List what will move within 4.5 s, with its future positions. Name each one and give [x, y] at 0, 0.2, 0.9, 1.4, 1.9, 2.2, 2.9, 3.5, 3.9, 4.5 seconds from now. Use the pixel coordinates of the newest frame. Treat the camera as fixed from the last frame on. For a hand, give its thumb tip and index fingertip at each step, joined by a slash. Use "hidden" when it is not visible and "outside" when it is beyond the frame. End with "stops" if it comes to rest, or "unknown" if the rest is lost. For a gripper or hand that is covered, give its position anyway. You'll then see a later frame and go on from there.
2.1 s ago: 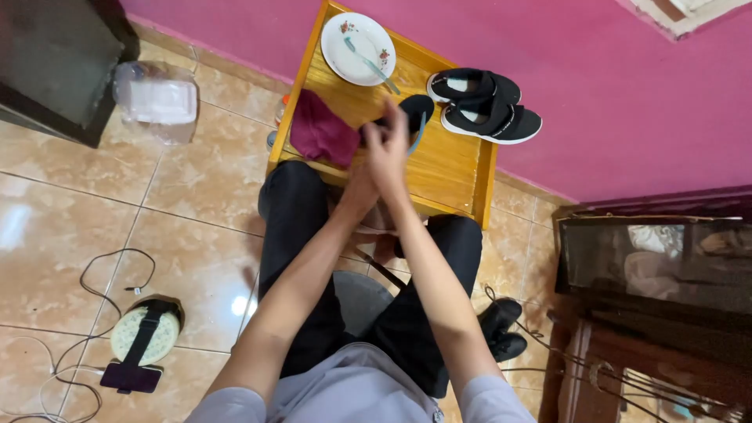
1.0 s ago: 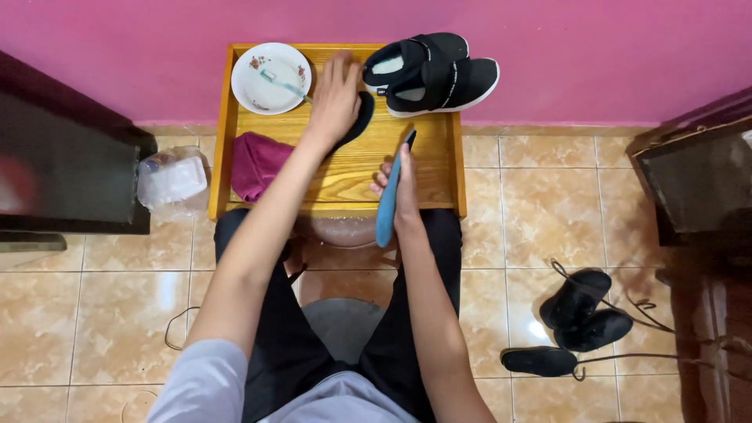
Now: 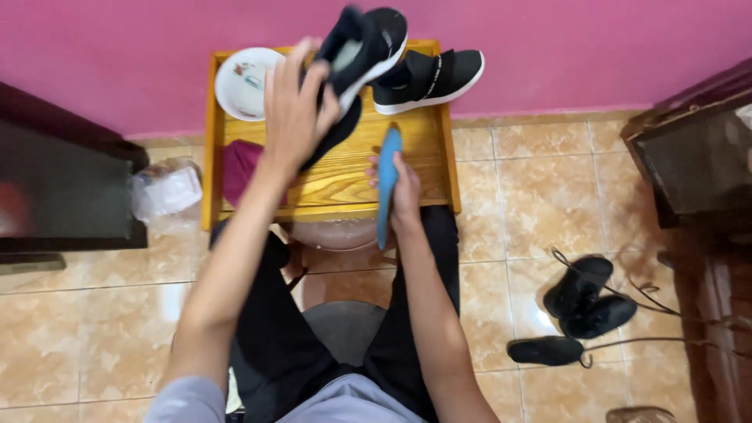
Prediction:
black slip-on sneaker with white sole: [360, 56] [315, 142] [316, 198] [315, 196] [306, 192] [308, 188] [315, 188] [323, 183] [314, 180] [322, 189]
black insole with blue underside: [388, 184] [392, 187] [366, 207] [355, 246] [347, 235] [339, 249] [333, 243] [340, 235] [341, 218] [348, 222]
left hand: [326, 91]/[324, 71] [323, 201]/[320, 190] [304, 197]/[299, 189] [304, 198]/[302, 190] [300, 200]/[298, 197] [297, 202]/[295, 202] [312, 204]/[311, 201] [320, 201]/[326, 197] [310, 202]/[313, 193] [311, 207]/[312, 206]
right hand: [394, 153]/[379, 150] [409, 158]/[397, 161] [356, 184]/[359, 172] [329, 229]/[340, 220] [323, 195]/[330, 196] [304, 236]/[313, 206] [313, 214]/[322, 205] [324, 204]/[328, 201] [326, 189]/[331, 188] [344, 199]/[338, 192]

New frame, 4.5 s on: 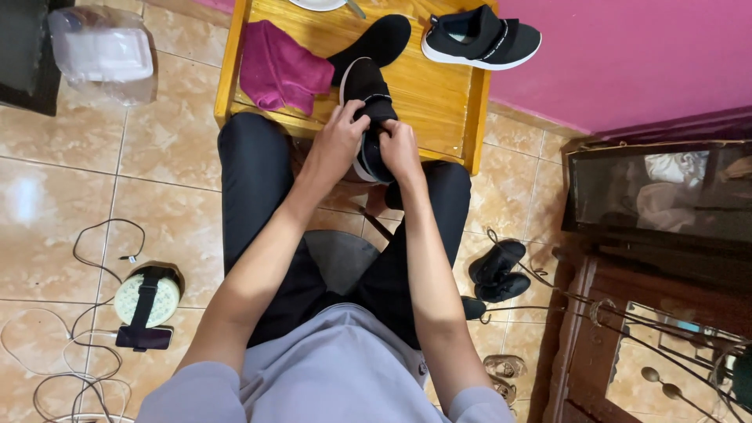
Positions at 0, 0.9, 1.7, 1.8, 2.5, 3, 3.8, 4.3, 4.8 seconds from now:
black slip-on sneaker with white sole: [369, 115] [369, 105] [370, 108] [376, 116] [389, 118] [387, 116] [376, 121] [371, 117] [369, 120]
black insole with blue underside: [375, 157] [376, 152] [376, 152] [379, 148] [400, 152] [397, 165] [398, 163] hidden hidden
left hand: [358, 131]/[363, 130] [362, 132]/[372, 124] [360, 144]/[372, 122] [360, 139]/[370, 122] [379, 150]/[382, 140] [393, 169]/[400, 158] [399, 154]/[399, 154] [384, 156]/[383, 157] [395, 150]/[393, 157]
right hand: [380, 132]/[371, 123] [370, 124]/[366, 122] [374, 130]/[372, 124] [386, 146]/[382, 121] [408, 158]/[416, 140] [398, 174]/[415, 146] [410, 170]/[412, 151] [402, 169]/[401, 154] [406, 168]/[402, 153]

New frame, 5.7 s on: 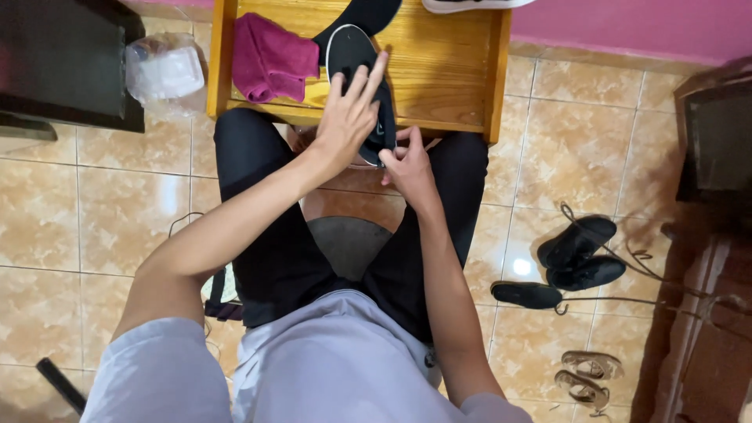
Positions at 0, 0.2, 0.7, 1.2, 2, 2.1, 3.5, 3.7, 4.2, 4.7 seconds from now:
black slip-on sneaker with white sole: [362, 94] [370, 98] [370, 99] [377, 101] [365, 92] [361, 93] [362, 104] [361, 105] [361, 107] [382, 100]
left hand: [364, 116]/[363, 111] [380, 128]/[372, 113] [380, 122]/[368, 121] [358, 127]/[354, 125] [380, 137]/[388, 132] [379, 136]/[390, 130] [374, 146]/[376, 147] [372, 145]/[374, 147] [376, 147]/[379, 147] [363, 163]/[360, 152]
right hand: [384, 154]/[396, 146] [380, 131]/[400, 148] [386, 144]/[401, 148] [376, 156]/[392, 126] [391, 141]/[385, 124] [390, 140]/[384, 121] [380, 152]/[387, 138] [380, 156]/[384, 139] [371, 155]/[387, 119] [374, 141]/[399, 118]

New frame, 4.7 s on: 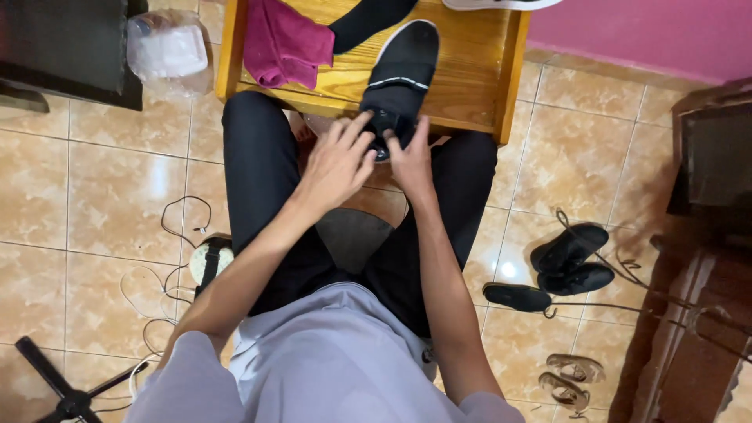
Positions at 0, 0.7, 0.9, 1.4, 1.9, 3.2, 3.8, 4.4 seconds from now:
black slip-on sneaker with white sole: [397, 89] [390, 92] [388, 91] [391, 93] [392, 93] [388, 101] stops
left hand: [374, 152]/[371, 140] [369, 127]/[372, 116] [368, 123]/[374, 111] [365, 117]/[365, 110] [372, 114]/[370, 105] [363, 131]/[364, 121] [361, 123]/[374, 95] [363, 127]/[378, 100]
right hand: [385, 130]/[411, 110] [394, 129]/[401, 126] [390, 124]/[396, 109] [387, 113]/[398, 122] [387, 121]/[393, 119] [386, 136]/[392, 132] [377, 139]/[397, 130] [385, 140]/[399, 142]

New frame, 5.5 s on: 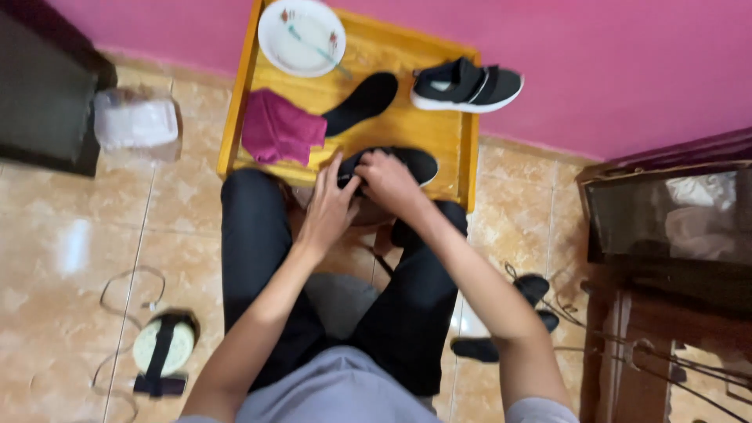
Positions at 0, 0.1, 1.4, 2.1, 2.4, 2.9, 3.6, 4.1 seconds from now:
black slip-on sneaker with white sole: [389, 169] [385, 169] [382, 181] [391, 185] stops
left hand: [357, 199]/[359, 177] [349, 197]/[354, 184] [355, 189]/[351, 183] [352, 181]/[342, 173] [347, 186]/[348, 179] [350, 185]/[351, 177] [353, 193]/[362, 176] [372, 182]/[369, 178]
right hand: [364, 189]/[363, 180] [364, 189]/[360, 179] [364, 191]/[365, 177] [363, 183]/[358, 181] [359, 178]/[350, 173] [369, 179]/[358, 186] [377, 192]/[382, 180] [389, 192]/[397, 171]

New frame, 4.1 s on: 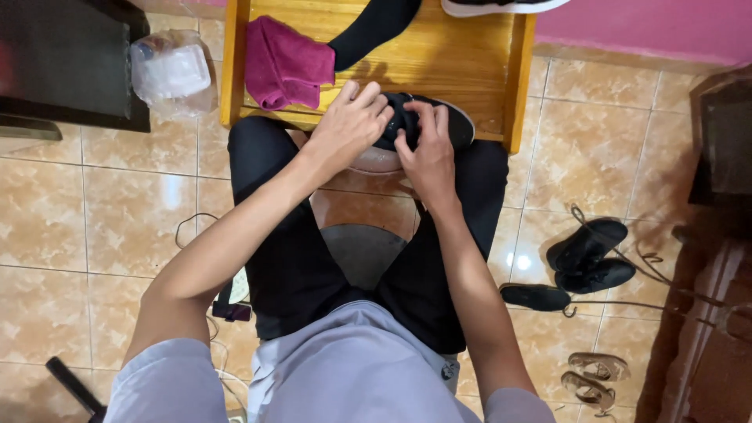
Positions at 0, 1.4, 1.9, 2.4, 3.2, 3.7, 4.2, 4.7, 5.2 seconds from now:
left hand: [384, 122]/[380, 118] [372, 106]/[377, 104] [376, 99]/[378, 98] [371, 97]/[381, 92] [373, 130]/[376, 126] [374, 132]/[388, 125] [381, 131]/[392, 134] [396, 131]/[397, 133] [389, 125]/[387, 133]
right hand: [401, 133]/[407, 107] [398, 140]/[408, 107] [397, 141]/[385, 136] [396, 145]/[399, 132] [402, 148]/[406, 145] [401, 147]/[404, 147] [427, 138]/[418, 140] [474, 119]/[470, 112] [476, 115]/[470, 108]

